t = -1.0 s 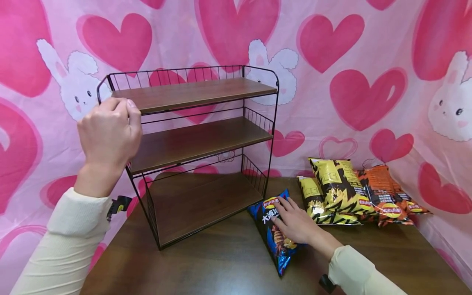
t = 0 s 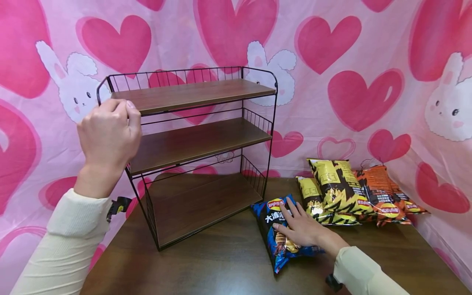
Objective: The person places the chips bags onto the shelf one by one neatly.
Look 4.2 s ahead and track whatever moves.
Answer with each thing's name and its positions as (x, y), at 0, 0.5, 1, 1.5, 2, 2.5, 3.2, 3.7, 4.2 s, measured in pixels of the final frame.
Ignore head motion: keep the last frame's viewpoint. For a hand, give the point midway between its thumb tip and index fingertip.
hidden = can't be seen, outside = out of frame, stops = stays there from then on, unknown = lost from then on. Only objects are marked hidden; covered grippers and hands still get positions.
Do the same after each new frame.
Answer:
blue chips bag: (284, 230) (283, 231) (282, 232) (281, 232) (281, 233) (278, 230) (268, 222) (254, 209) (244, 198)
right hand: (278, 216) (273, 220) (271, 228) (273, 228) (277, 235) (278, 232) (272, 225) (257, 212) (247, 199)

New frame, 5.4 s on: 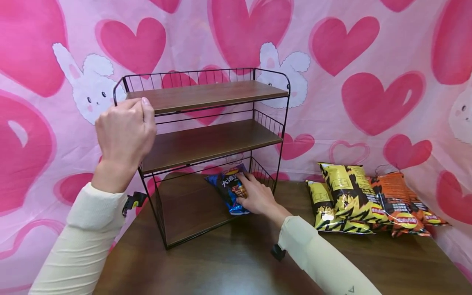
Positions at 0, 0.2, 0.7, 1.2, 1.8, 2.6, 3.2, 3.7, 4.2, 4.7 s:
blue chips bag: (235, 188) (230, 186) (225, 190) (223, 193) (222, 194) stops
right hand: (235, 188) (230, 186) (222, 190) (218, 192) unknown

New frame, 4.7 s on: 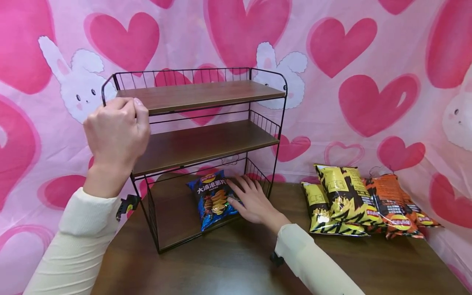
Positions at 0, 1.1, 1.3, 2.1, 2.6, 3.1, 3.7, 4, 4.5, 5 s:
right hand: (228, 192) (265, 203) (274, 203) (325, 183) (339, 184) (339, 186) (339, 187) (342, 185) (344, 183) (348, 179)

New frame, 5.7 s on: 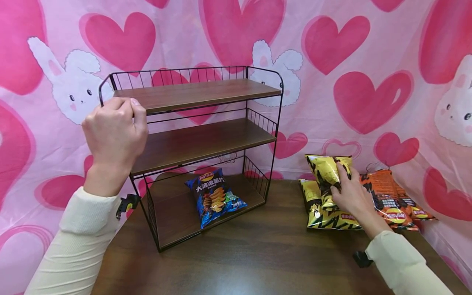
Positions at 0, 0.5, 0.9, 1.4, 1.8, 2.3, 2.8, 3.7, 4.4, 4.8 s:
yellow and black chips bag: (335, 182) (319, 189) (311, 198) (300, 208) (300, 210) (302, 214) (303, 212) (287, 220) (283, 223) (283, 227)
right hand: (338, 174) (321, 182) (308, 193) (294, 205) (287, 209) (294, 212) (298, 208) (279, 212) (273, 215) (270, 220)

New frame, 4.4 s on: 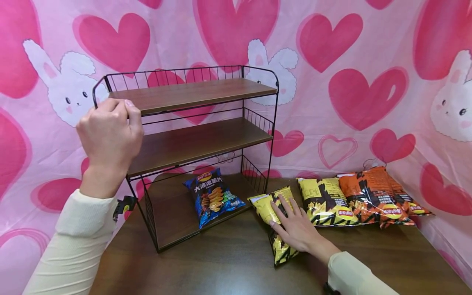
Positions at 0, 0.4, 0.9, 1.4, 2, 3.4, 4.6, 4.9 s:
right hand: (271, 214) (268, 219) (270, 219) (274, 218) (276, 229) (279, 228) (285, 215) (290, 214)

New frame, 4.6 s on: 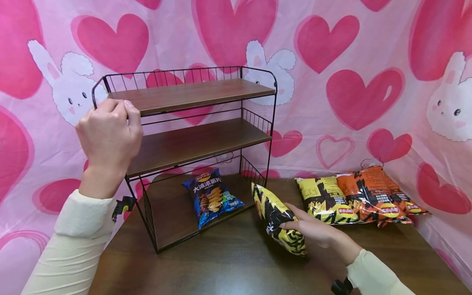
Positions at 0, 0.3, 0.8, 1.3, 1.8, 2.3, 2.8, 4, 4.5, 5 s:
yellow and black chips bag: (278, 219) (280, 220) (283, 220) (282, 226) (283, 229) (281, 229) (281, 229) (281, 230) (281, 234) (282, 235)
right hand: (283, 215) (289, 214) (297, 214) (300, 217) (298, 218) (298, 221) (286, 207) (271, 223) (272, 229) (272, 227)

